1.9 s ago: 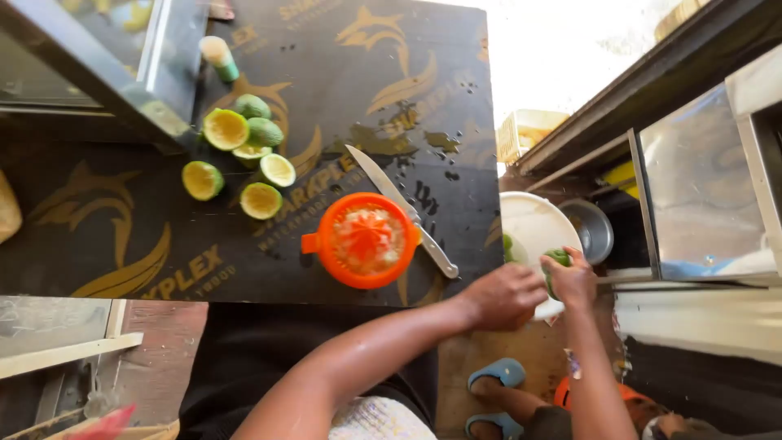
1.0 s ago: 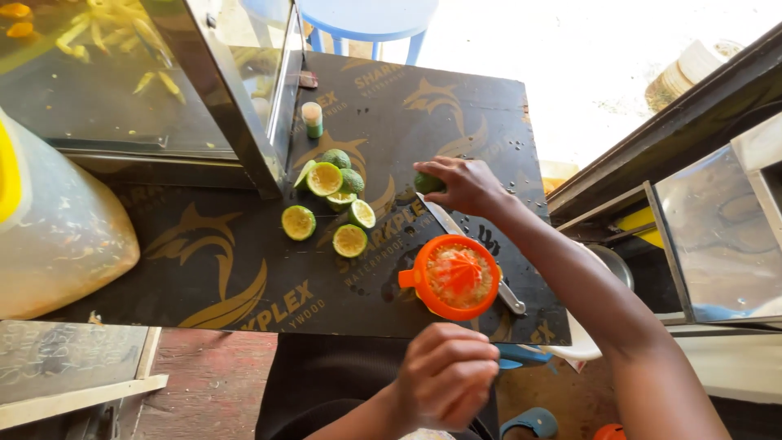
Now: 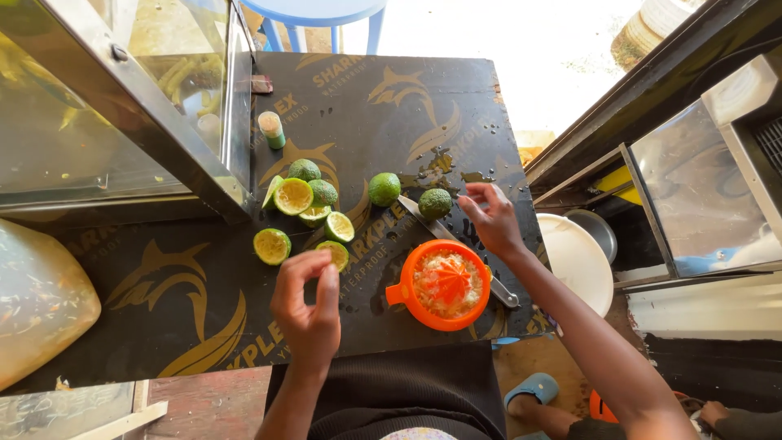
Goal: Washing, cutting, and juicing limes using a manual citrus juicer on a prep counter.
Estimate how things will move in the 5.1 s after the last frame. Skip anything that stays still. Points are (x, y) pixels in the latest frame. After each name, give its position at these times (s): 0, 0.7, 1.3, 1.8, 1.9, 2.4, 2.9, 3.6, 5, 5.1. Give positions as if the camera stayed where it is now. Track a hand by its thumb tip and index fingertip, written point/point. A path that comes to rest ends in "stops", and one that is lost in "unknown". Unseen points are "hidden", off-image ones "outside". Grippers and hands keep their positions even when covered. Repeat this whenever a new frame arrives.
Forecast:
steel kitchen knife: (445, 237) (463, 246) (515, 231) (445, 192) (441, 190) (437, 186) (453, 207) (459, 217) (448, 206) (456, 220)
left hand: (328, 269)/(332, 261) (439, 220)/(445, 189) (432, 224)/(437, 198) (438, 211)/(423, 185) (437, 209)/(420, 184) (439, 210)/(423, 185) (437, 213)/(427, 185) stops
right hand: (463, 199)/(464, 192) (479, 276)/(472, 254) (530, 275)/(524, 248) (461, 231)/(459, 200) (460, 229)/(458, 198) (460, 227)/(456, 198) (475, 249)/(467, 221) (484, 260)/(475, 231) (475, 248)/(461, 217) (490, 263)/(475, 233)

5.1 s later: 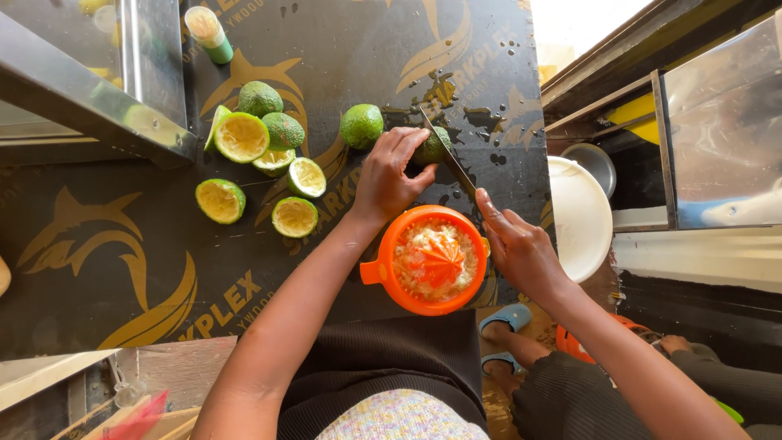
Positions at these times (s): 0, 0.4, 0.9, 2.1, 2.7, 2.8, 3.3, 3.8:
steel kitchen knife: (457, 170) (439, 143) (456, 174) (450, 174) (448, 170) (442, 153) (445, 172) (450, 182)
right hand: (492, 228)/(479, 192) (462, 196)/(451, 158) (485, 229)/(473, 193) (479, 231)/(464, 190) (462, 226)/(455, 177) (457, 207)/(447, 164) (459, 229)/(456, 179) (473, 244)/(470, 204)

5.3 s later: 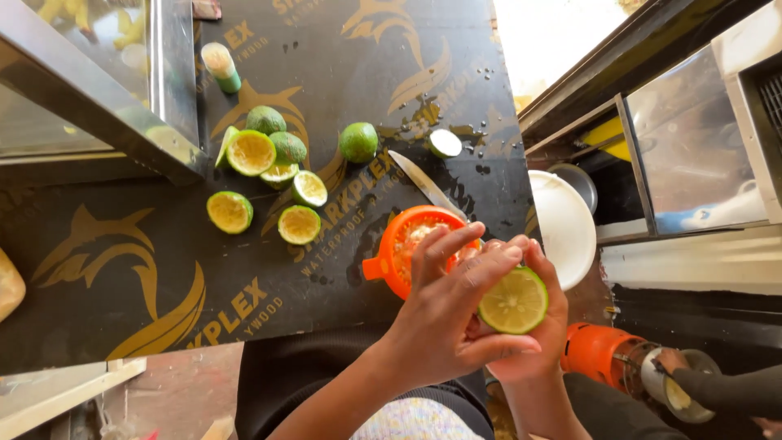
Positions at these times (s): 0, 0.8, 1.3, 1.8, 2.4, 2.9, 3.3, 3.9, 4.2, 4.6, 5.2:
orange manual citrus juicer: (415, 248) (435, 254) (436, 254) (435, 254) (432, 256) (434, 257) (431, 256) stops
dark green rough-skinned lime: (512, 299) (508, 255) (477, 247) (458, 248) (442, 244) (442, 244) (438, 238) (425, 230) (439, 233) (431, 236) (426, 226)
left hand: (533, 352)/(517, 255) (445, 323)/(419, 203) (446, 333)/(419, 209) (447, 326)/(418, 212) (445, 322)/(410, 210) (446, 318)/(417, 216) (446, 318)/(416, 214) (440, 315)/(414, 216) (446, 318)/(417, 215) (437, 304)/(414, 213) (441, 301)/(414, 214)
right hand: (533, 246)/(514, 247) (517, 214)/(497, 234) (482, 216)/(481, 222) (443, 228)/(457, 232) (433, 268)/(442, 261) (425, 251)/(437, 249) (421, 252)/(436, 251) (407, 260)/(442, 254) (421, 230)/(435, 237) (407, 261)/(441, 251) (401, 241)/(431, 245)

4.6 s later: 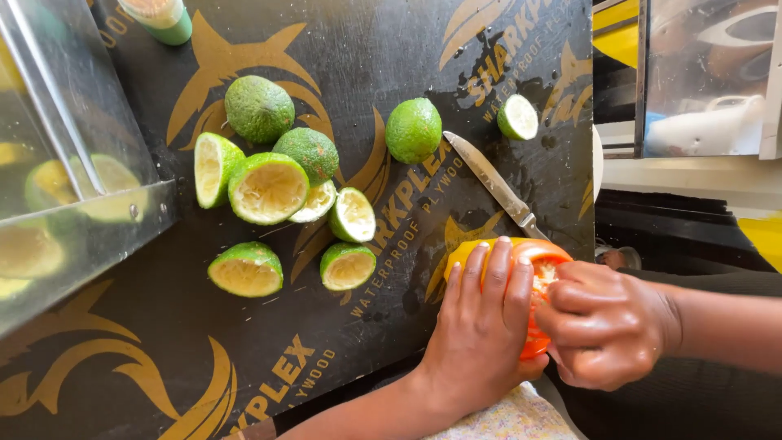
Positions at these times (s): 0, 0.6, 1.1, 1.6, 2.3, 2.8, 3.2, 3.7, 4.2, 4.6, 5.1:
dark green rough-skinned lime: (573, 319) (579, 318) (588, 324) (565, 320) (590, 341) (582, 339) (587, 329) (586, 325) (573, 319) (580, 319) (582, 317)
left hand: (534, 350)/(524, 262) (538, 346)/(522, 261) (544, 350)/(523, 265) (539, 348)/(518, 263) (540, 363)/(524, 257) (540, 365)/(526, 263) (542, 359)/(530, 269) (553, 360)/(528, 265) (573, 352)/(528, 263) (552, 357)/(531, 262) (556, 354)/(531, 264)
right hand: (545, 355)/(597, 349) (553, 347)/(585, 342) (564, 300)/(580, 319) (555, 376)/(593, 359) (604, 384)/(625, 354) (579, 391)/(584, 359) (569, 330)/(588, 333) (562, 320)/(578, 321) (574, 391)/(598, 363) (562, 298)/(580, 308) (569, 294)/(582, 307)

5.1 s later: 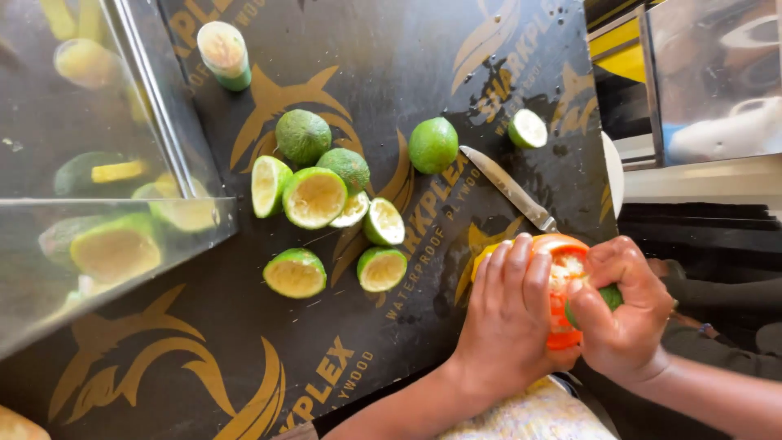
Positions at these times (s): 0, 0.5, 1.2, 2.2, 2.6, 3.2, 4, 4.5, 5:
dark green rough-skinned lime: (596, 302) (587, 304) (591, 308) (594, 316) (598, 291) (593, 286) (603, 292) (602, 310) (615, 301)
left hand: (578, 343)/(543, 254) (576, 339)/(543, 254) (569, 348)/(539, 252) (572, 331)/(547, 255) (587, 330)/(549, 251) (584, 333)/(548, 246) (568, 339)/(548, 241) (561, 353)/(556, 248) (574, 353)/(552, 252)
right hand: (582, 281)/(596, 292) (586, 356)/(608, 339) (626, 353)/(596, 334) (603, 386)/(621, 357) (576, 287)/(593, 302) (573, 277)/(590, 295) (573, 275)/(592, 291) (608, 354)/(596, 333) (591, 287)/(600, 295)

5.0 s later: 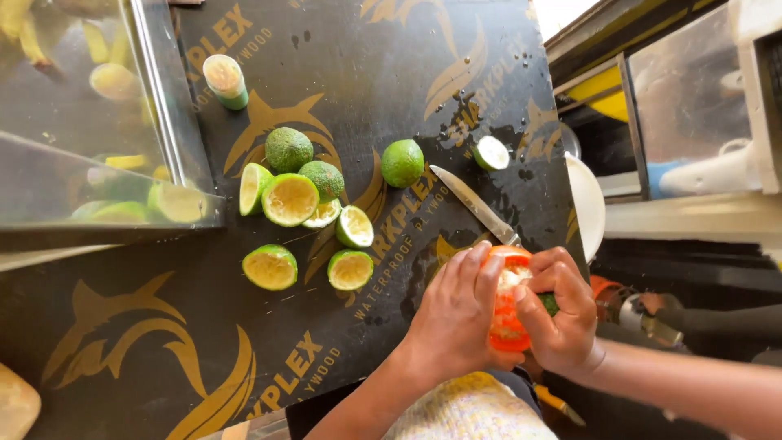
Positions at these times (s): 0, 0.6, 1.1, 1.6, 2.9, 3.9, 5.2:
dark green rough-skinned lime: (545, 302) (539, 309) (532, 305) (535, 313) (522, 298) (532, 310) (540, 313)
right hand: (523, 288)/(534, 298) (517, 294)/(532, 308) (527, 349)/(539, 337) (543, 355)/(538, 307) (521, 346)/(541, 329) (524, 285)/(523, 272) (507, 312)/(533, 316)

